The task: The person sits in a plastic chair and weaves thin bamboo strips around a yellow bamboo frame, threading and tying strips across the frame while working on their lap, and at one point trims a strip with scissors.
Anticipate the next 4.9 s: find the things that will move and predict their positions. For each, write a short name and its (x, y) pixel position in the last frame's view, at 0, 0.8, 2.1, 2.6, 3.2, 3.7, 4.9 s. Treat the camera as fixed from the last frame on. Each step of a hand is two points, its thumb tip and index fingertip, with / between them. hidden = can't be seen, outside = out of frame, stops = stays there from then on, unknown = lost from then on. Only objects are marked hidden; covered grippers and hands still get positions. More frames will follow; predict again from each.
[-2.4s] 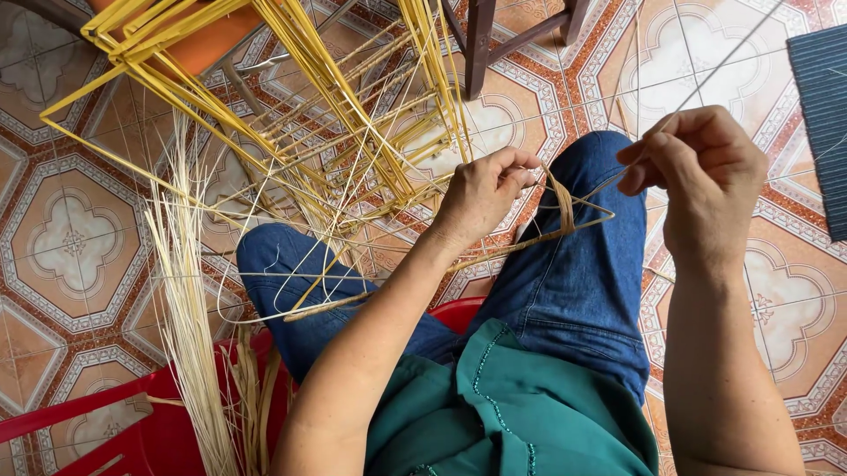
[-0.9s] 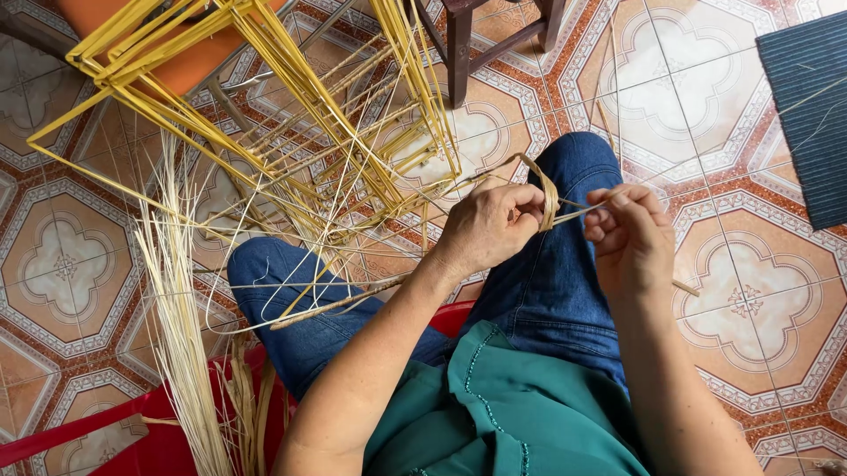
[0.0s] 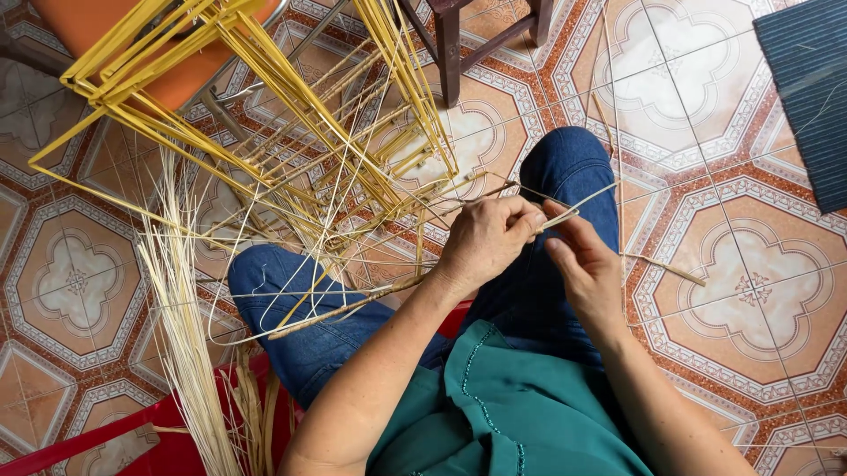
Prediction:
flat tan binding strip: (536, 196) (539, 144) (528, 177) (566, 178) (587, 196) (579, 245) (549, 165)
left hand: (541, 215)/(534, 223) (534, 219)/(527, 227) (534, 214)/(522, 204) (533, 221)/(532, 240) (576, 206)/(561, 206) (529, 181)/(532, 198) (547, 204)/(536, 202)
right hand: (554, 237)/(551, 210) (713, 166)/(630, 180) (626, 200)/(605, 210) (551, 246)/(565, 226) (557, 261)/(563, 259) (627, 258)/(611, 270) (758, 113)/(784, 81)

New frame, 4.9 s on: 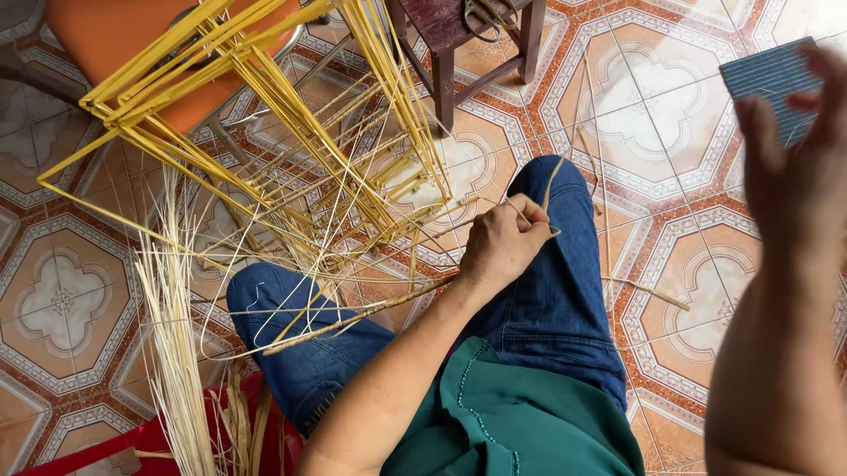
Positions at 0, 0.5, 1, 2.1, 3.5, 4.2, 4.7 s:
flat tan binding strip: (551, 185) (554, 248) (583, 196) (575, 248) (563, 278) (530, 205) (545, 225)
left hand: (550, 221)/(539, 220) (539, 218)/(532, 244) (554, 244)/(545, 230) (547, 226)/(536, 234) (554, 236)/(533, 239) (535, 240)/(525, 221) (540, 237)/(529, 238)
right hand: (744, 139)/(766, 111) (567, 259)/(561, 256) (639, 160)/(605, 170) (615, 256)/(602, 256) (586, 297)/(574, 307) (547, 206)/(536, 199) (562, 222)/(555, 224)

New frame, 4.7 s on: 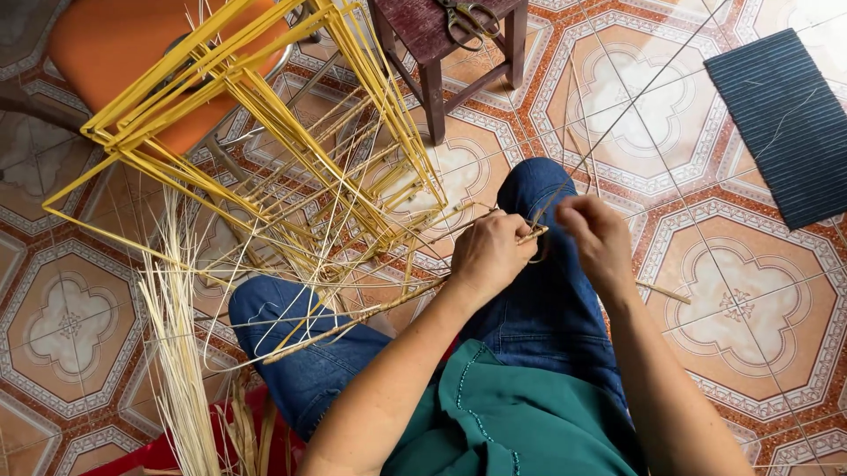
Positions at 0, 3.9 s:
metal scissors with brass-colored handles: (457, 11) (481, 21)
right hand: (556, 221)/(550, 224) (503, 58)/(501, 32)

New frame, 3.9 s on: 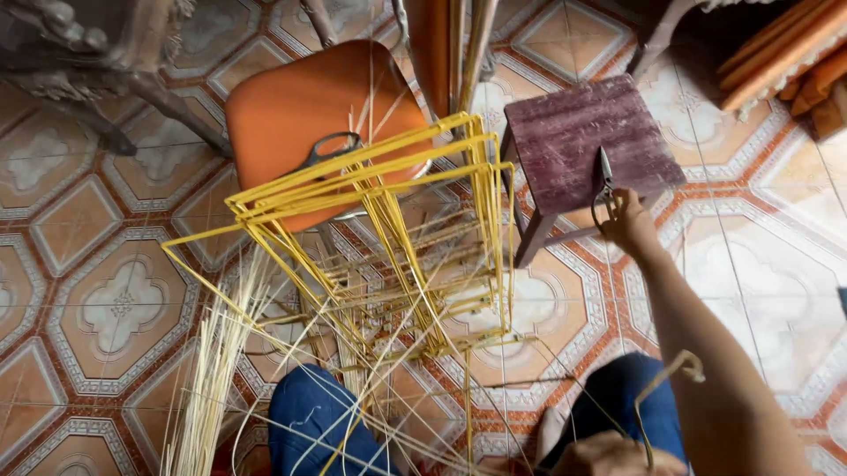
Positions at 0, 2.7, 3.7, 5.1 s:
yellow rectangular frame with thin strips: hidden (472, 382) (468, 427) (477, 407)
flat tan binding strip: hidden (619, 410) (590, 343) (602, 231)
metal scissors with brass-colored handles: (607, 188) (623, 208) (725, 361) (587, 256)
right hand: (611, 215)/(617, 191) (591, 213)/(617, 208) (674, 389)/(691, 357) (657, 368)/(658, 384)

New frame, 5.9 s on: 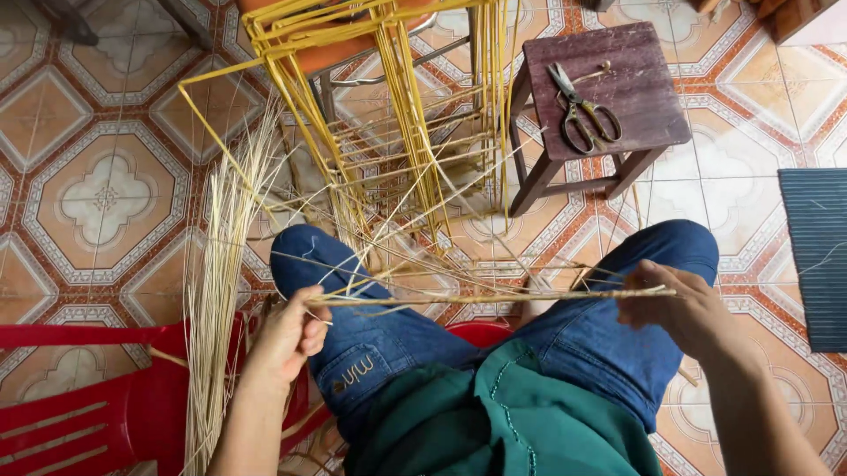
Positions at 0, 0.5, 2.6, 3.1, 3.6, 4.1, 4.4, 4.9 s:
yellow rectangular frame with thin strips: (457, 267) (471, 249) (547, 211) (568, 219) (595, 219) (597, 211) (596, 211) (594, 221)
left hand: (314, 293)/(319, 320) (313, 151)/(301, 140) (388, 242)/(414, 206) (377, 349)/(386, 338) (431, 346)/(437, 340) (498, 309)/(492, 309) (475, 329)/(473, 311) (484, 339)/(482, 294)
right hand: (654, 264)/(635, 294) (676, 294)/(640, 298) (766, 380)/(756, 366) (717, 433)/(712, 408) (587, 405)/(575, 382) (473, 378)/(483, 342) (470, 346)/(466, 334) (490, 238)/(469, 228)

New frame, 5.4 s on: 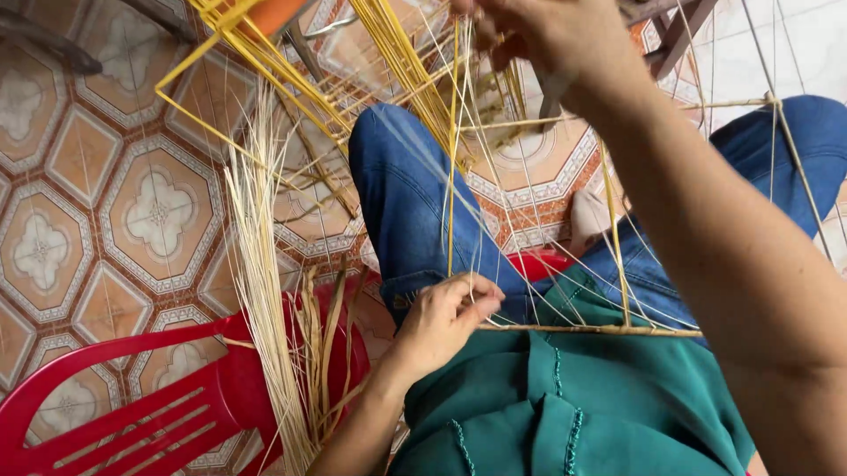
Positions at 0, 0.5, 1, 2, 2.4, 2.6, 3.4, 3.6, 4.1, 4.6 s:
yellow rectangular frame with thin strips: (598, 116) (595, 105) (599, 110) (599, 115) (598, 115) (597, 115) (597, 123) (589, 119) (567, 125) (572, 127)
left hand: (491, 299)/(492, 286) (472, 254)/(480, 261) (479, 274)/(468, 255) (542, 298)/(533, 298) (536, 270)/(549, 273) (520, 247)/(536, 254) (553, 275)/(548, 263) (542, 254)/(540, 253) (550, 250)/(550, 257) (417, 101)/(432, 99)
right hand: outside/(484, 7) (521, 324)/(532, 301) (502, 313)/(508, 310) (548, 258)/(542, 233) (576, 324)/(574, 306) (581, 308)/(588, 301) (635, 314)/(639, 293) (617, 296)/(626, 297) (591, 231)/(591, 236) (661, 183)/(654, 180)

